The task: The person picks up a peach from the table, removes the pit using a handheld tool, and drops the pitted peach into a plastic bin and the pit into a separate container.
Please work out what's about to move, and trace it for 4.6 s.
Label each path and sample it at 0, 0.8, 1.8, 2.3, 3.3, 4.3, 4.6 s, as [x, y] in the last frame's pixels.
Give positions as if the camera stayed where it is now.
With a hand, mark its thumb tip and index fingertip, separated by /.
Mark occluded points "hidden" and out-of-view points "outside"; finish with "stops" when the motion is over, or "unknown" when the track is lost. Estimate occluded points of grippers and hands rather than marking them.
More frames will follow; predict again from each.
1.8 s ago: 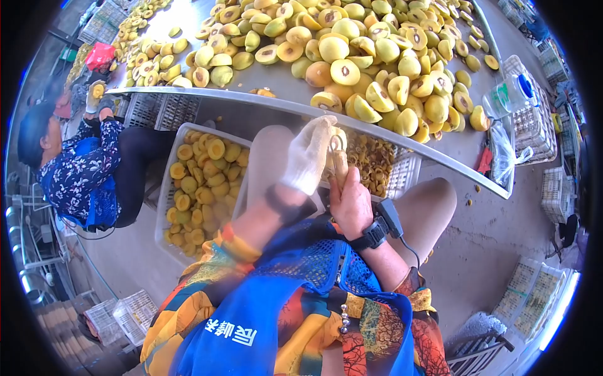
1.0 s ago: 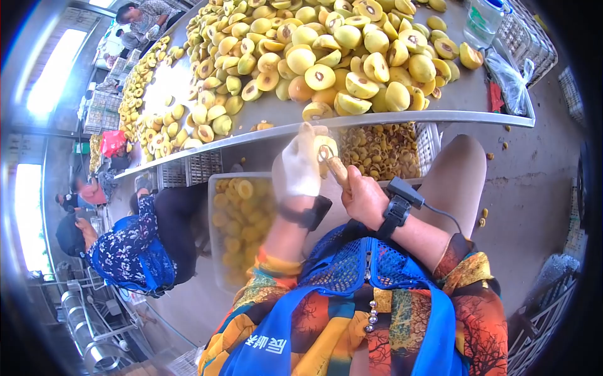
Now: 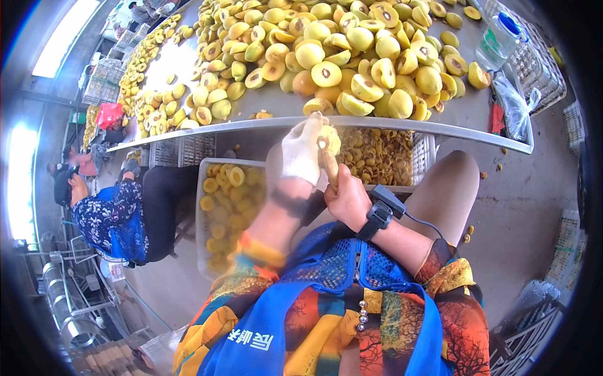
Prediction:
wooden-handled pitting tool: [329, 164] [326, 178] [348, 162] [379, 143] [334, 178] [337, 172] [339, 178]
yellow peach half: [318, 107] [318, 107] [318, 107] [325, 118] [340, 158] [333, 152] [335, 157]
left hand: [315, 113]/[325, 120] [325, 132]/[329, 130] [276, 123]/[267, 114] [325, 113]/[316, 106] [318, 136]/[335, 144] [312, 131]/[326, 137] [332, 129]/[338, 143]
right hand: [330, 187]/[335, 179] [321, 201]/[317, 195] [341, 179]/[345, 174] [357, 161]/[374, 135] [330, 186]/[330, 178] [338, 193]/[345, 184] [338, 196]/[342, 188]

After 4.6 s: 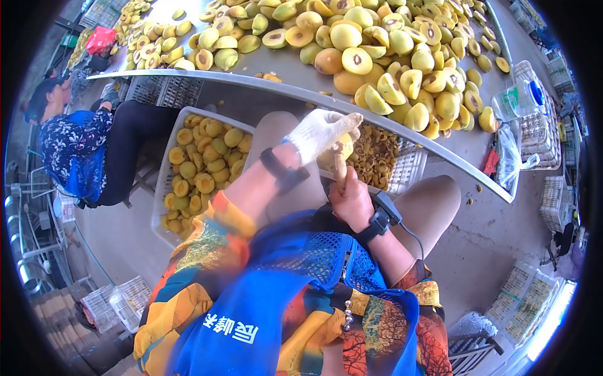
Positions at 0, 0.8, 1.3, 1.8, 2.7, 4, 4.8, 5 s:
wooden-handled pitting tool: [340, 166] [337, 166] [341, 166] [346, 156] [347, 146] [345, 149] [352, 144] [351, 146]
yellow peach half: [343, 145] [342, 143] [331, 128] hidden hidden hidden hidden hidden
orange-tinted peach half: [329, 61] [329, 61] [329, 61] [329, 61] [339, 121] [347, 129] [354, 122] [354, 122]
left hand: [358, 118]/[356, 133] [339, 108]/[347, 125] [316, 100]/[334, 110] [310, 71]/[306, 48] [322, 95]/[336, 99] [345, 111]/[346, 111] [336, 104]/[346, 100] [343, 107]/[350, 105]
right hand: [334, 185]/[340, 177] [327, 184]/[328, 183] [323, 191]/[321, 182] [338, 169]/[342, 165] [338, 162]/[350, 156] [339, 171]/[348, 164] [351, 167]/[358, 160] [345, 171]/[356, 165]

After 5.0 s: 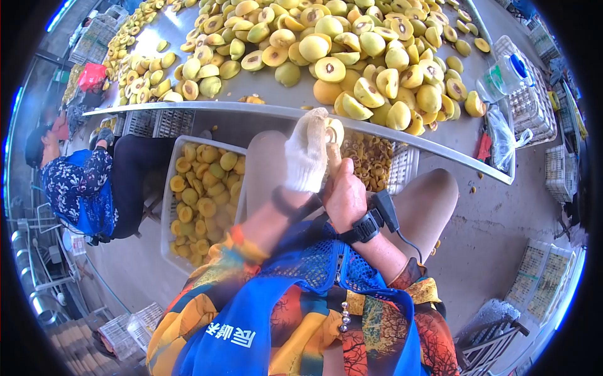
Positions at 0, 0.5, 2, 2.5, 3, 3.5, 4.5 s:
wooden-handled pitting tool: [334, 156] [327, 163] [320, 175] [321, 171] [338, 161] [391, 140] [338, 161]
orange-tinted peach half: [332, 133] [328, 145] [323, 151] [303, 141] hidden hidden hidden
yellow-green peach half: [355, 107] [355, 107] [355, 107] [355, 107] [355, 107] [340, 127] [331, 139]
left hand: [317, 121]/[325, 117] [332, 120]/[335, 131] [321, 129]/[331, 133] [287, 118]/[300, 124] [324, 113]/[306, 97] [343, 152]/[330, 102] [315, 126]/[320, 122]
right hand: [331, 182]/[340, 174] [330, 187]/[333, 177] [311, 200]/[310, 190] [312, 191]/[307, 185] [325, 175]/[331, 171] [373, 147]/[375, 136] [332, 180]/[343, 173]

